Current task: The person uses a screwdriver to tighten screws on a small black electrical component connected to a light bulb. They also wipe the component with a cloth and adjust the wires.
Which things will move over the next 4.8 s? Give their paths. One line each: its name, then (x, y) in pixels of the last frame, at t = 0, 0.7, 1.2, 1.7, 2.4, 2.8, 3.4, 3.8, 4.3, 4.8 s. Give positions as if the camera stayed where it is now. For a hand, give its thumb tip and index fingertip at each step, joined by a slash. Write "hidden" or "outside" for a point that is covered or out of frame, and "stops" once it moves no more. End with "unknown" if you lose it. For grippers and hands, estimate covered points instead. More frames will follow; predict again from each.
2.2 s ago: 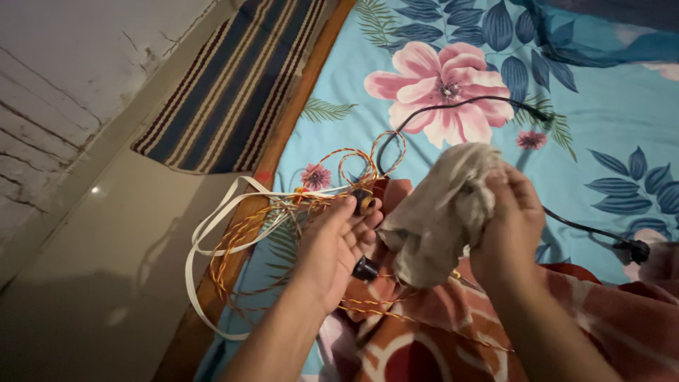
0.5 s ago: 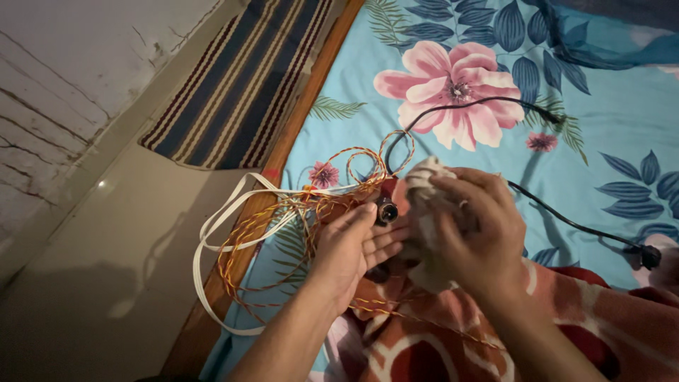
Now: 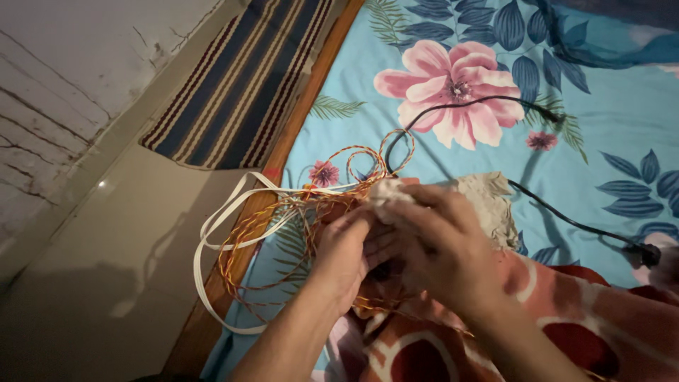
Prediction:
grey-beige cloth: (472, 207) (441, 213) (469, 205) (584, 159) (539, 198) stops
black bulb holder with brass ring: (388, 213) (390, 216) (373, 220) (366, 191) (337, 184) (339, 186) (347, 191) (371, 202) (385, 209) (390, 209)
red and yellow twisted wire: (313, 204) (313, 204) (313, 204) (313, 204) (313, 204) (355, 240) (358, 241) (311, 198) (304, 203) (304, 205)
left hand: (373, 206)/(390, 205) (397, 228)/(384, 202) (395, 223)/(379, 203) (374, 203)/(357, 180) (348, 195)/(333, 170) (351, 194)/(335, 171) (358, 200)/(342, 176) (380, 215)/(366, 188) (393, 224)/(383, 194) (396, 225)/(388, 198)
right hand: (416, 231)/(409, 201) (421, 224)/(413, 193) (418, 223)/(409, 198) (561, 165)/(578, 140) (403, 245)/(398, 234) (406, 244)/(404, 237) (394, 251)/(397, 240) (406, 238)/(404, 234) (433, 217)/(430, 211) (438, 210)/(424, 205)

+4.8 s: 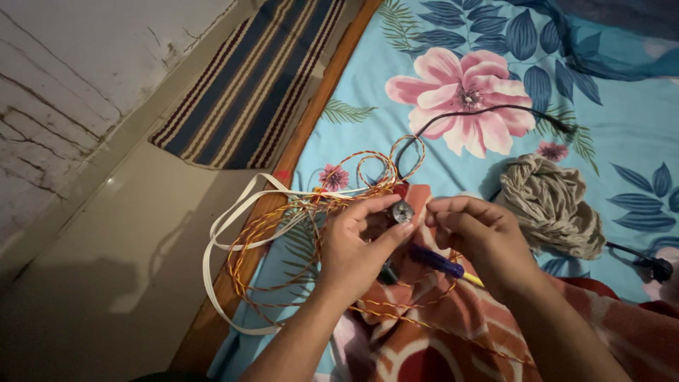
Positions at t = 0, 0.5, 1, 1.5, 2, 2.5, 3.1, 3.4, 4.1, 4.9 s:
black bulb holder with brass ring: (400, 212) (384, 205) (373, 202) (352, 191) (350, 191) (372, 199) (369, 202) (346, 188) (335, 197) (362, 206)
red and yellow twisted wire: (318, 206) (319, 202) (322, 199) (363, 234) (362, 239) (315, 202) (311, 204) (362, 241) (358, 242) (363, 253)
left hand: (406, 229)/(398, 201) (388, 213)/(383, 188) (373, 207)/(371, 189) (348, 190)/(349, 178) (343, 188)/(346, 178) (377, 205)/(372, 188) (377, 209)/(367, 192) (345, 189)/(343, 177) (324, 182)/(337, 198) (353, 199)/(362, 194)
right hand: (448, 215)/(434, 210) (495, 193)/(479, 186) (506, 179)/(498, 184) (496, 189)/(486, 191) (411, 252)/(409, 247) (399, 265)/(401, 253) (448, 214)/(441, 221) (441, 224)/(432, 225) (438, 222)/(428, 223) (390, 289)/(384, 258)

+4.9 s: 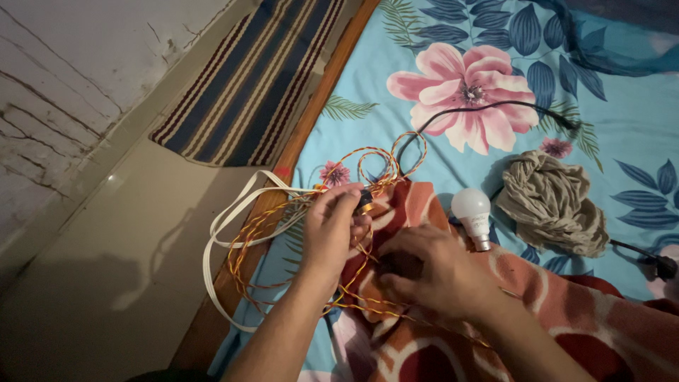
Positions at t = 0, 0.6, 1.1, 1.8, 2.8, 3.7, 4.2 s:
black bulb holder with brass ring: (363, 201) (352, 195) (348, 197) (389, 217) stops
black holder cap: (390, 265) (390, 266) (394, 295) stops
red and yellow twisted wire: (363, 253) (363, 253) (365, 241) (318, 206) stops
left hand: (354, 193)/(362, 189) (339, 188)/(350, 181) (336, 189)/(347, 183) (375, 205)/(395, 205) (384, 209)/(394, 199) (398, 224)/(398, 199) (391, 225)/(397, 201)
right hand: (391, 284)/(384, 252) (392, 287)/(386, 247) (419, 246)/(402, 238) (421, 224)/(403, 229) (417, 219)/(407, 217) (421, 217)/(416, 214) (420, 218)/(417, 215)

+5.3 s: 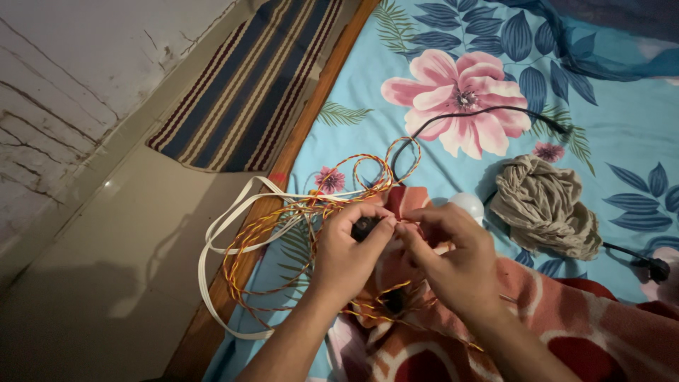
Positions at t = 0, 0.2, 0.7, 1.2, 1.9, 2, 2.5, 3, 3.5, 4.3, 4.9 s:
black bulb holder with brass ring: (365, 227) (367, 227) (365, 229) (369, 233) (366, 231) (367, 231) (386, 228) (383, 226) (367, 218) (383, 241) (382, 242)
left hand: (390, 221)/(388, 222) (394, 221)/(393, 219) (396, 221)/(393, 223) (396, 224)/(392, 225) (388, 224)/(382, 224) (391, 224)/(386, 223) (388, 238)/(401, 208) (382, 239)/(396, 207) (371, 224)/(381, 200) (388, 243)/(397, 226) (386, 245)/(396, 224)
right hand: (406, 230)/(410, 215) (408, 227)/(405, 221) (408, 229)/(411, 228) (421, 223)/(418, 209) (420, 225)/(411, 217) (420, 227)/(414, 216) (421, 223)/(418, 213) (421, 223)/(422, 214) (431, 224)/(431, 221) (414, 245)/(412, 240) (401, 259)/(407, 246)

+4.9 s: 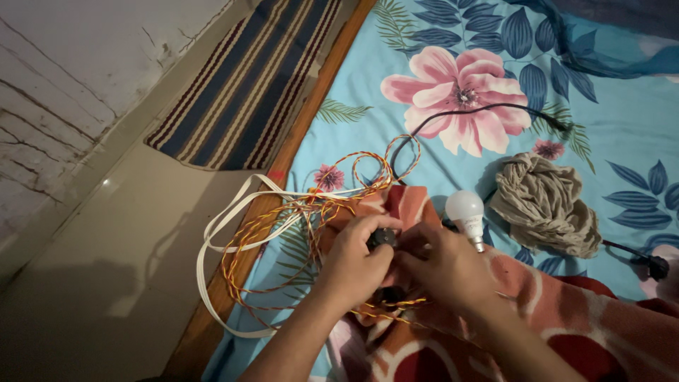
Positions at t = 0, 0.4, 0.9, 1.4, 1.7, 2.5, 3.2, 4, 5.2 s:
black bulb holder with brass ring: (382, 240) (387, 238) (386, 232) (388, 231) (380, 228) (377, 228) (385, 232) (398, 234) (400, 237)
left hand: (386, 243)/(396, 222) (388, 252)/(403, 224) (384, 245)/(394, 217) (391, 245)/(394, 216) (387, 240)/(395, 216) (380, 240)/(392, 217) (389, 241)/(400, 217) (403, 247)/(406, 216) (395, 252)/(407, 212)
right hand: (401, 257)/(407, 244) (399, 254)/(408, 240) (417, 235)/(413, 218) (414, 234)/(412, 220) (408, 245)/(410, 236) (440, 225)/(415, 224) (415, 235)/(415, 212) (419, 227)/(426, 210) (420, 230)/(422, 210)

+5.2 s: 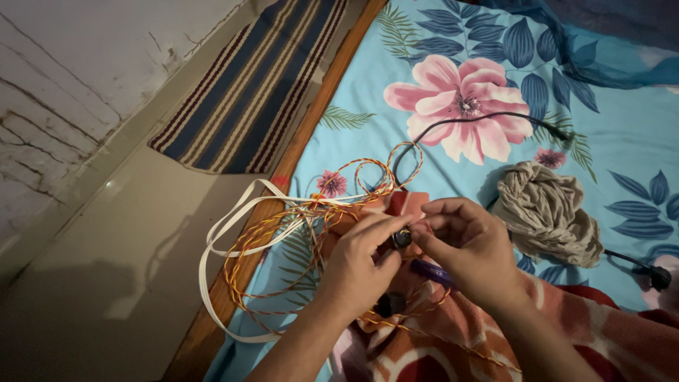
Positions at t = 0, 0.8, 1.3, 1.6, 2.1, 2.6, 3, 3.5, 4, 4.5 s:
left hand: (395, 253)/(408, 214) (411, 252)/(409, 217) (409, 246)/(404, 216) (406, 241)/(401, 215) (404, 238)/(403, 213) (399, 236)/(402, 219) (395, 234)/(400, 221) stops

